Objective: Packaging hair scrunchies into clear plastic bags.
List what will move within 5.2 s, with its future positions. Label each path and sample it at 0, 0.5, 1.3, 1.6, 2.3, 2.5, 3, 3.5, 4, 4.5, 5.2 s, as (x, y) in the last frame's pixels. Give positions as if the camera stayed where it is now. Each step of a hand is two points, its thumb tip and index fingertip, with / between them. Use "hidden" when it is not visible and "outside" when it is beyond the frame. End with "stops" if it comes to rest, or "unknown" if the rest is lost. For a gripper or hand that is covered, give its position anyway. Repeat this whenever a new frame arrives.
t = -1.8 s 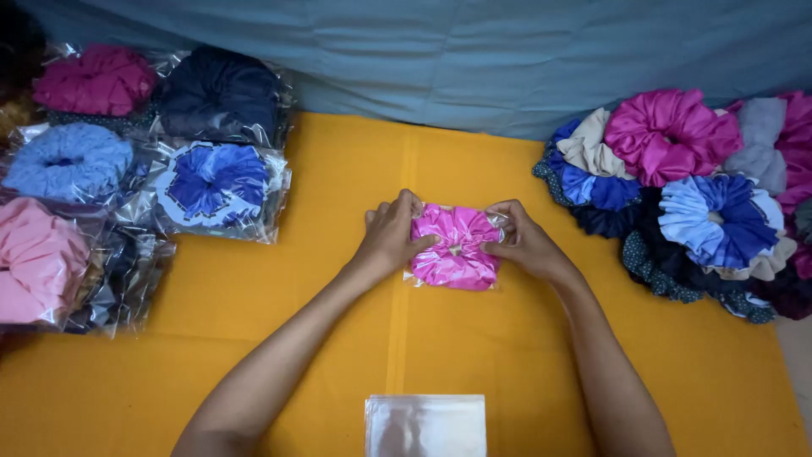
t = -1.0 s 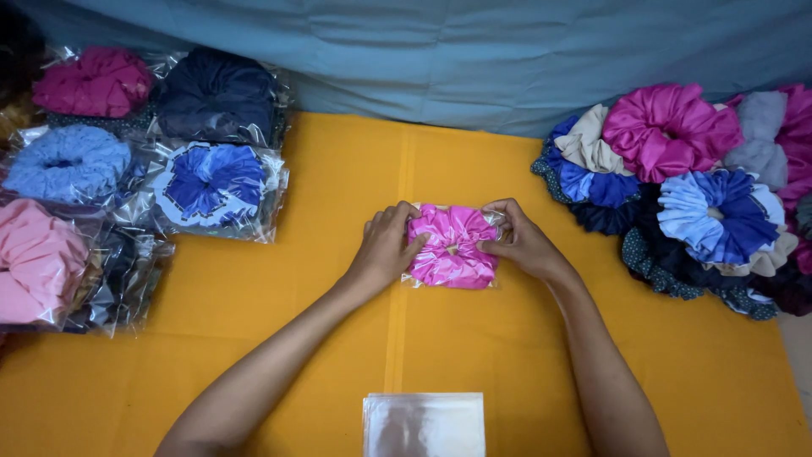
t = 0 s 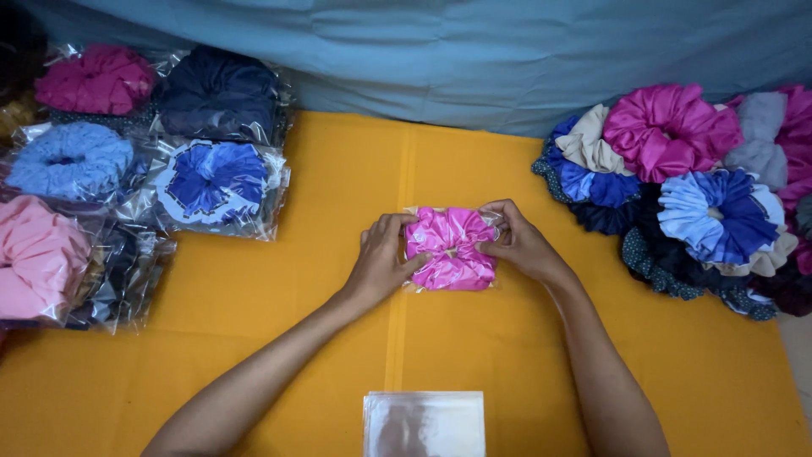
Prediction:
pink scrunchie in clear bag: (450, 249) (371, 223) (208, 191) (207, 185) (206, 181) stops
two-tone blue scrunchie: (717, 215) (717, 215) (717, 215) (717, 215) (717, 215) (717, 215) (717, 215) (717, 215) (717, 215) (741, 206) (739, 213)
left hand: (424, 260)/(416, 222) (337, 229)/(334, 181) (144, 186)/(149, 143) (146, 185)/(148, 145) (265, 201)/(227, 142) (264, 200)/(224, 142) (284, 184)/(248, 110) (430, 220)/(430, 159) (632, 243)/(646, 206) (706, 197)/(699, 177) (720, 199)/(699, 182)
right hand: (476, 251)/(481, 213) (403, 228)/(414, 184) (228, 187)/(239, 157) (230, 173)/(234, 140) (252, 159)/(240, 135) (257, 165)/(246, 133) (305, 172)/(303, 138) (528, 153)/(537, 116) outside (793, 225)/outside (784, 217)/(809, 216)

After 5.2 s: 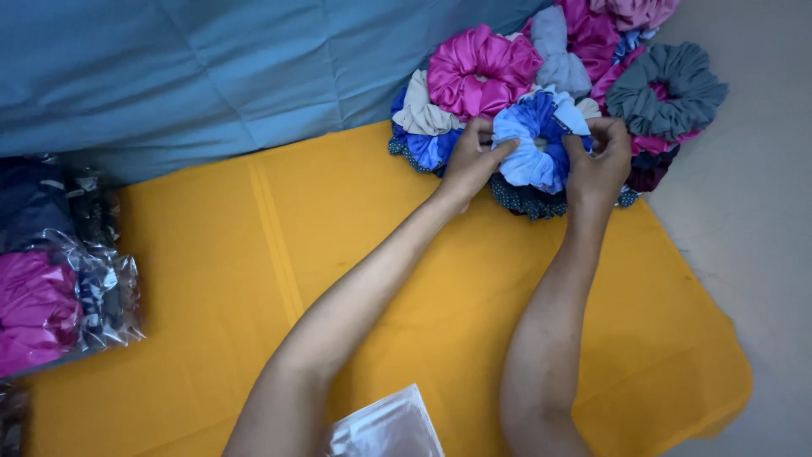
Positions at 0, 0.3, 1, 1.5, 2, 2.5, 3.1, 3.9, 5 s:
two-tone blue scrunchie: (540, 141) (490, 155) (346, 233) (296, 225) (309, 228) (315, 224) (315, 237) (318, 238) (320, 231)
left hand: (516, 137)/(500, 127) (452, 127)/(437, 127) (310, 226)/(300, 219) (259, 246)/(242, 211) (249, 275)/(266, 244) (273, 268)/(271, 267) (277, 287)/(278, 286) (273, 291)/(277, 287) (268, 287)/(280, 279)
right hand: (568, 133)/(583, 126) (512, 131)/(523, 117) (334, 209)/(327, 177) (280, 280)/(266, 252) (292, 280)/(283, 254) (310, 266)/(281, 261) (301, 284)/(294, 262) (335, 261)/(322, 263) (338, 266)/(323, 259)

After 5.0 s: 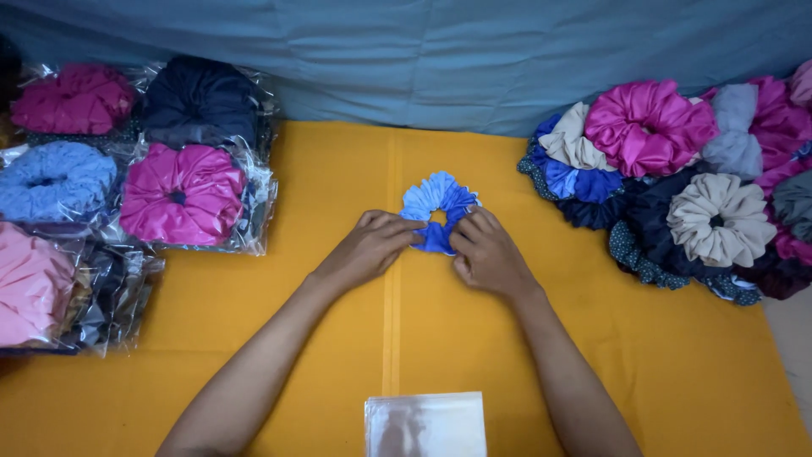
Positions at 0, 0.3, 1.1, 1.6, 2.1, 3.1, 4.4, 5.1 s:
left hand: (404, 246)/(418, 244) (417, 254)/(420, 239) (417, 258)/(416, 250) (413, 259)/(407, 246) (423, 266)/(425, 258) (408, 245)/(414, 246) stops
right hand: (460, 252)/(451, 241) (430, 250)/(430, 234) (430, 260)/(454, 243) (443, 255)/(443, 250) (460, 247)/(460, 250) (477, 244)/(475, 243) (465, 249)/(468, 249) (446, 247)/(445, 247)

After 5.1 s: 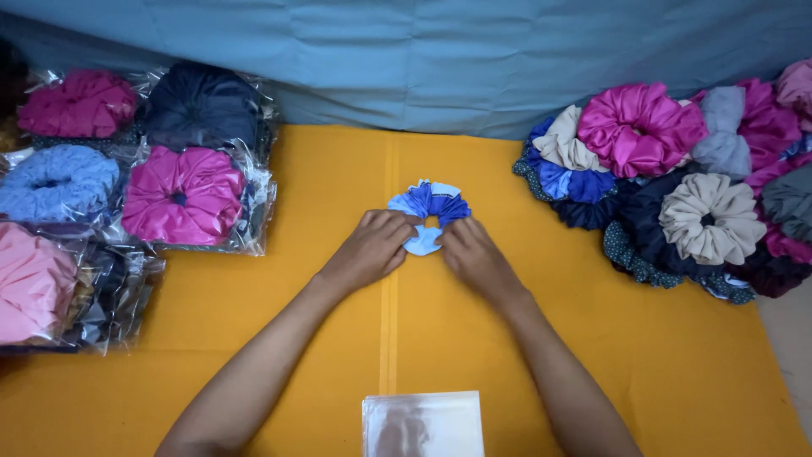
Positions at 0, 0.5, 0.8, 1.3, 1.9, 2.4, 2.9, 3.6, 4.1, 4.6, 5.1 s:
left hand: (409, 248)/(413, 238) (423, 255)/(426, 252) (423, 268)/(417, 247) (411, 247)/(413, 243) (419, 254)/(417, 248) (409, 245)/(410, 243) (410, 255)/(423, 241) (415, 253)/(419, 247) (430, 259)/(421, 249) (414, 252)/(416, 243) (420, 255)/(423, 250)
right hand: (444, 247)/(443, 247) (463, 252)/(464, 249) (430, 261)/(440, 252) (473, 245)/(463, 241) (426, 259)/(428, 244) (455, 248)/(451, 244) (432, 265)/(458, 248) (465, 247)/(464, 245) (432, 263)/(448, 248) (449, 252)/(445, 245) (439, 260)/(448, 239)

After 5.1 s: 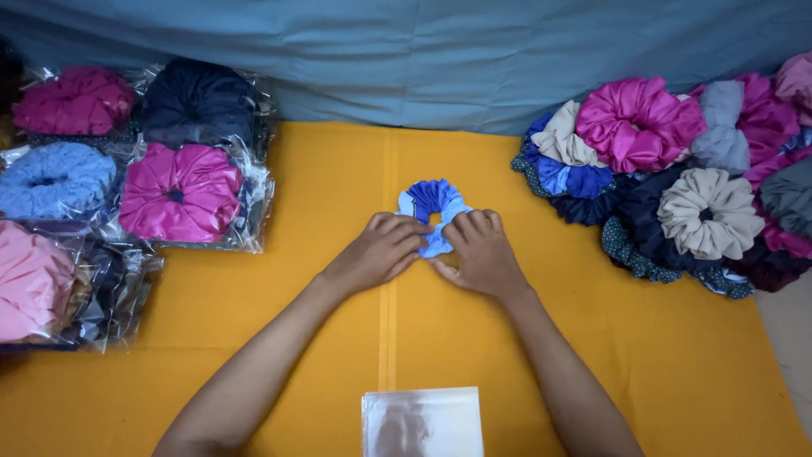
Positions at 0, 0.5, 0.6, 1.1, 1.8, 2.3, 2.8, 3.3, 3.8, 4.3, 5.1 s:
left hand: (418, 253)/(422, 248) (417, 252)/(419, 240) (416, 249)/(417, 242) (403, 244)/(424, 234) (415, 246)/(408, 244) (423, 251)/(418, 242) (409, 240)/(415, 235) (421, 259)/(424, 246) (403, 245)/(417, 239) (422, 253)/(412, 249) (430, 268)/(428, 260)
right hand: (438, 258)/(447, 238) (448, 253)/(448, 248) (455, 249)/(453, 243) (441, 252)/(463, 241) (466, 244)/(461, 240) (438, 253)/(459, 243) (443, 245)/(439, 244) (456, 250)/(459, 245) (437, 252)/(432, 245) (463, 262)/(458, 260) (442, 268)/(448, 237)

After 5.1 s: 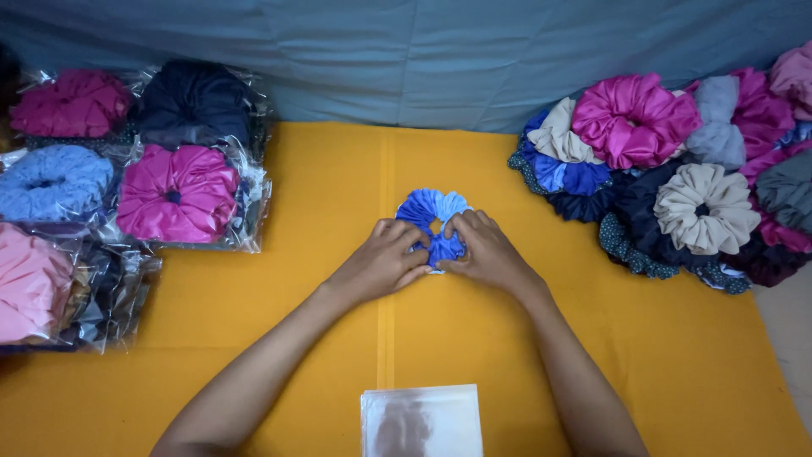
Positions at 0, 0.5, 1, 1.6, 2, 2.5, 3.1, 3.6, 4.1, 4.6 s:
two-tone blue scrunchie: (435, 227) (435, 232) (435, 232) (435, 232) (435, 232) (430, 235) (448, 245) (488, 268) (518, 275) (440, 295)
clear plastic bag: hidden hidden hidden (421, 427) (429, 401) (413, 318) (400, 259) (420, 234) (417, 234) (416, 227)
left hand: (429, 269)/(428, 261) (425, 363)/(423, 343) (400, 386)/(416, 382) (392, 374)/(408, 378) (388, 358)/(400, 360) (387, 258)/(403, 240) (382, 218)/(386, 221) (397, 213)/(403, 204) (416, 274)/(426, 251) (416, 271)/(415, 260)
right hand: (441, 269)/(448, 238) (447, 282)/(457, 279) (452, 404)/(448, 379) (451, 385)/(457, 389) (454, 303)/(439, 286) (440, 237)/(407, 238) (453, 245)/(433, 231) (496, 262)/(479, 246) (528, 267)/(524, 248) (448, 285)/(431, 271)

